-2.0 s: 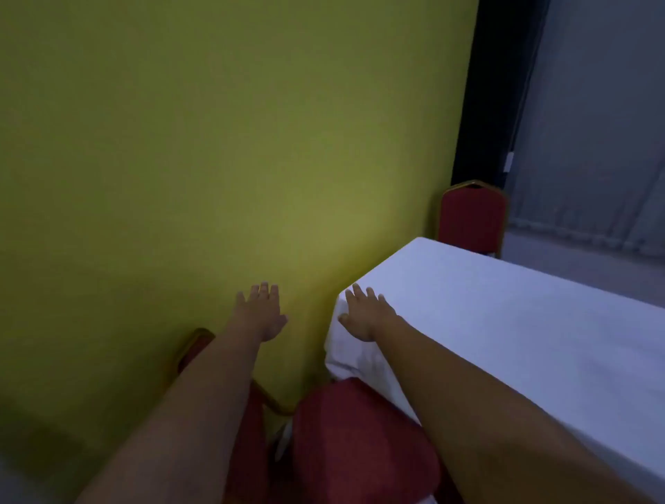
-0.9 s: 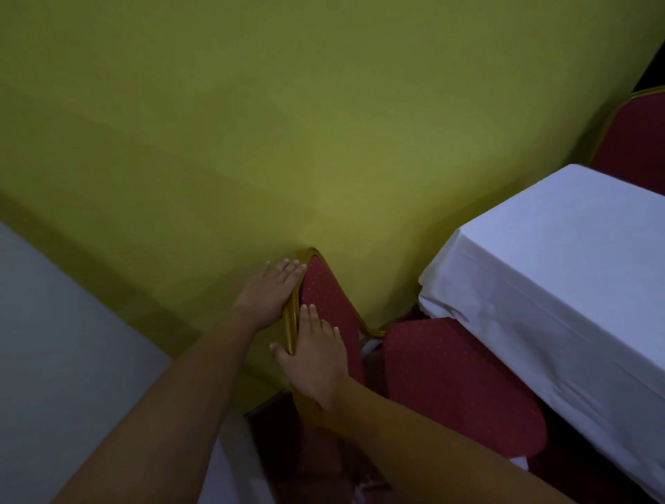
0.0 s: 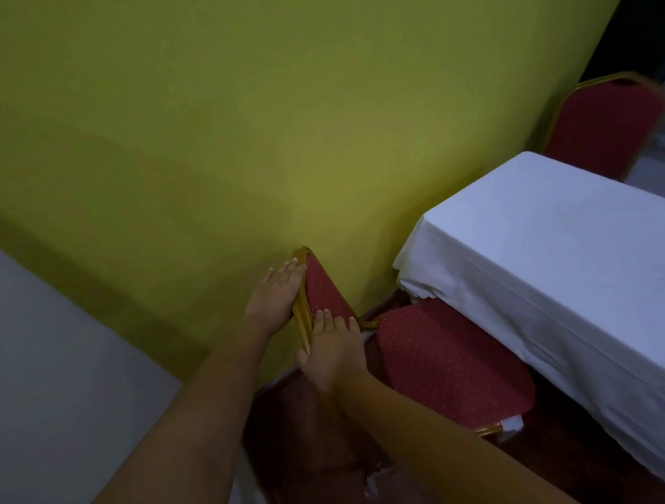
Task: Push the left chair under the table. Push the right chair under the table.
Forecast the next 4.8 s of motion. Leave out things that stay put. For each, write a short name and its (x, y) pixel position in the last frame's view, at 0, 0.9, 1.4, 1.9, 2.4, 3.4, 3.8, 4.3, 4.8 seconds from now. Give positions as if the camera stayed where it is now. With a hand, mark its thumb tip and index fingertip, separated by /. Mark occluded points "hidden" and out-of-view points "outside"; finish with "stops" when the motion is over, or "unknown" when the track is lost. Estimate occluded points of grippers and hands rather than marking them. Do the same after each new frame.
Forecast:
red banquet chair with gold frame: (384, 348) (476, 376) (463, 369) (453, 357) (449, 354) (452, 348) (474, 353) stops
left hand: (289, 290)/(301, 257) (410, 370)/(419, 332) (421, 366)/(418, 334) (451, 354)/(436, 319) (449, 325)/(448, 279) (487, 340)/(481, 300) outside outside unknown
right hand: (298, 343)/(321, 304) (481, 448)/(479, 400) (464, 418)/(468, 377) (494, 385)/(505, 349) (485, 353)/(498, 322) (567, 408)/(570, 375) outside unknown

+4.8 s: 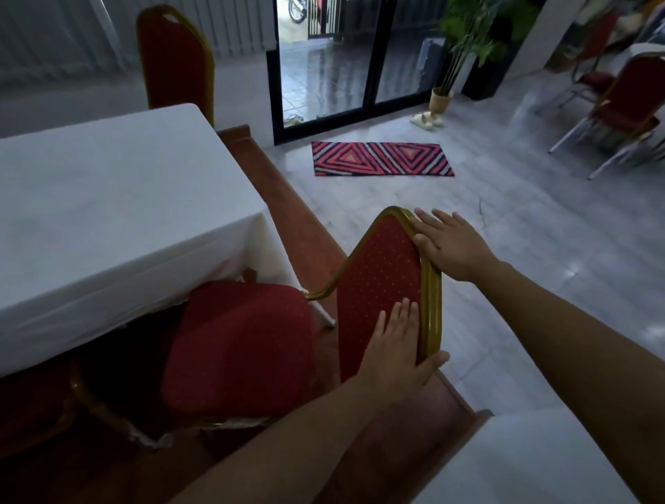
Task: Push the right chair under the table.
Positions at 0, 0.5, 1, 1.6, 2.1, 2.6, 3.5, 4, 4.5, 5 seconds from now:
red banquet chair with gold frame: (322, 333) (306, 342) (236, 368) (148, 388) (97, 400) (80, 401) (63, 401) (78, 400) (97, 385) (151, 355)
left hand: (447, 351)/(413, 299) (422, 368)/(399, 303) (333, 420)/(331, 344) (158, 451)/(147, 368) (84, 419)/(68, 361) (3, 406)/(16, 368) outside/(5, 364) outside outside (121, 266)/(80, 246)
right hand: (418, 234)/(413, 216) (412, 238)/(406, 222) (366, 275)/(363, 251) (239, 319)/(241, 288) (139, 343)/(143, 319) (112, 341)/(124, 318) (104, 332)/(111, 313) (111, 330)/(119, 306) (105, 333)/(108, 308) (211, 258)/(219, 235)

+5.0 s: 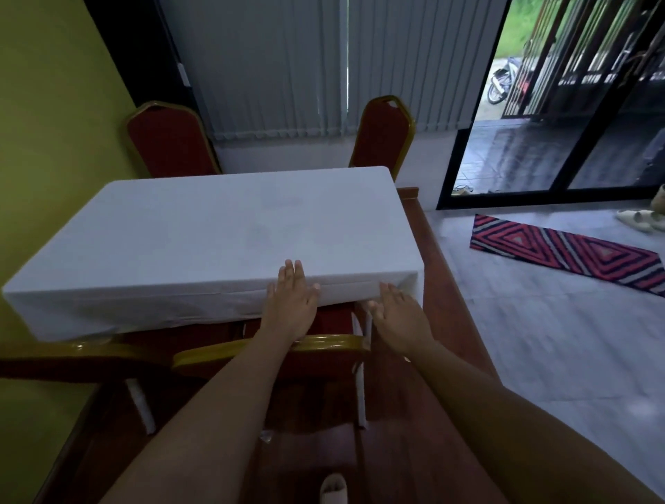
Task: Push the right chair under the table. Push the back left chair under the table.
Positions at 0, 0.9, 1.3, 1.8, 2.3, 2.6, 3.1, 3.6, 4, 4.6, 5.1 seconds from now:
left hand: (315, 283)/(296, 259) (438, 222)/(424, 212) (476, 180)/(461, 173) (456, 138)/(444, 133) (429, 102)/(420, 97) (407, 92)/(398, 88) (363, 95)/(352, 94) (326, 107)/(315, 109) (301, 106)/(291, 111) (251, 113)/(242, 119) (206, 107)/(195, 112)
right hand: (374, 299)/(384, 283) (475, 218)/(481, 210) (505, 186)/(506, 180) (479, 138)/(478, 134) (447, 106)/(445, 103) (427, 95)/(424, 94) (379, 91)/(374, 91) (333, 98)/(326, 100) (301, 100)/(292, 102) (246, 101)/(236, 103) (189, 92)/(178, 92)

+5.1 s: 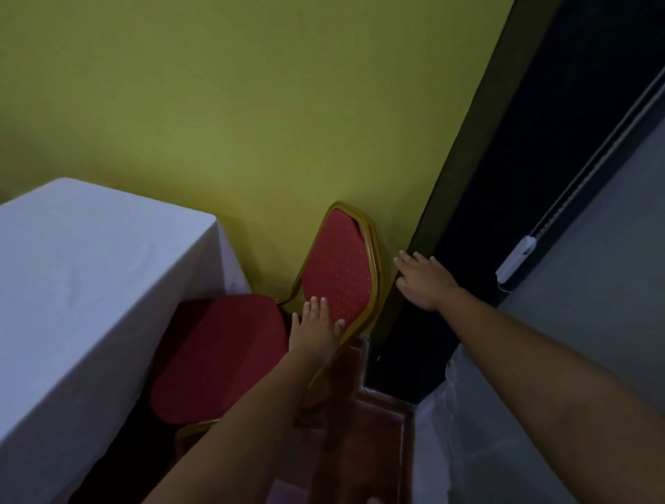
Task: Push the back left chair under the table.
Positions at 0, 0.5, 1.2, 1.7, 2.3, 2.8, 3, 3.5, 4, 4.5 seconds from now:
red banquet chair with gold frame: (275, 327) (275, 327) (269, 328) (240, 353) (215, 378) (209, 380) (210, 375) (205, 383) (207, 370) (210, 365)
left hand: (340, 316)/(321, 295) (390, 271)/(358, 253) (367, 293)/(340, 259) (314, 353)/(284, 314) (264, 370)/(206, 360) (233, 349)/(188, 351) (241, 330)/(198, 333) (227, 340)/(182, 351) (236, 330)/(182, 340) (209, 379)/(152, 381)
right hand: (396, 275)/(396, 254) (376, 217)/(375, 207) (350, 222)/(343, 215) (321, 263)/(305, 258) (267, 293)/(259, 308) (253, 284)/(241, 298) (255, 268)/(245, 285) (248, 279)/(238, 295) (254, 269)/(236, 277) (247, 297)/(232, 289)

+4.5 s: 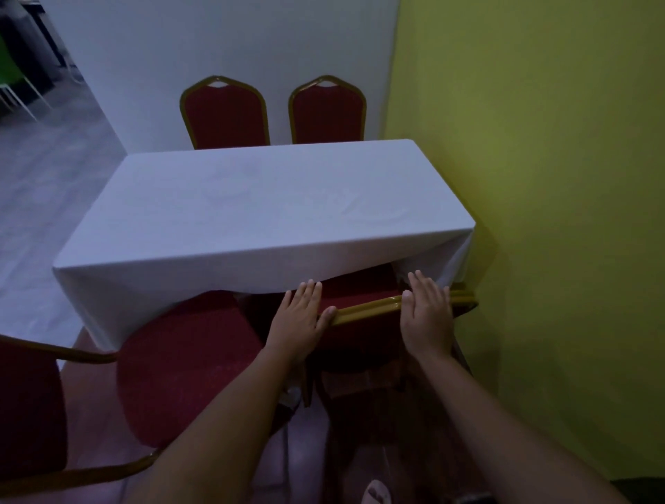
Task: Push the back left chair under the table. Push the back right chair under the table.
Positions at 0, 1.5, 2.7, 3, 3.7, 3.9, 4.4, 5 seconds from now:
red banquet chair with gold frame: (369, 322) (336, 317) stops
red banquet chair with gold frame: (125, 379) (125, 379) (123, 383) (130, 389) (194, 364) (200, 354) (195, 364) (219, 355)
left hand: (334, 308)/(318, 279) outside outside outside outside outside outside (53, 392)/(34, 376)
right hand: (409, 289)/(411, 275) outside outside outside outside (35, 438)/(27, 380) outside/(43, 383) (68, 385)/(127, 350)

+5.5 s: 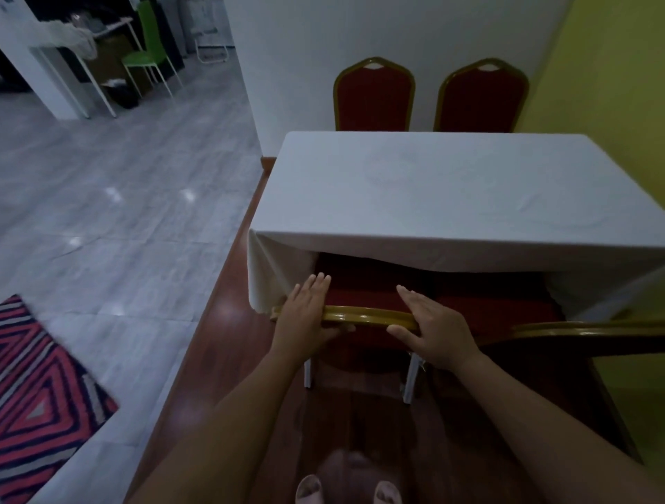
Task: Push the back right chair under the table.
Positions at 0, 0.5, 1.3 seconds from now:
red banquet chair with gold frame: (362, 327) (346, 324) (340, 308)
left hand: (354, 327)/(326, 277) (323, 324)/(316, 276) (302, 286)/(322, 263)
right hand: (389, 322)/(399, 285) (417, 298)/(418, 284) (424, 301)/(435, 289)

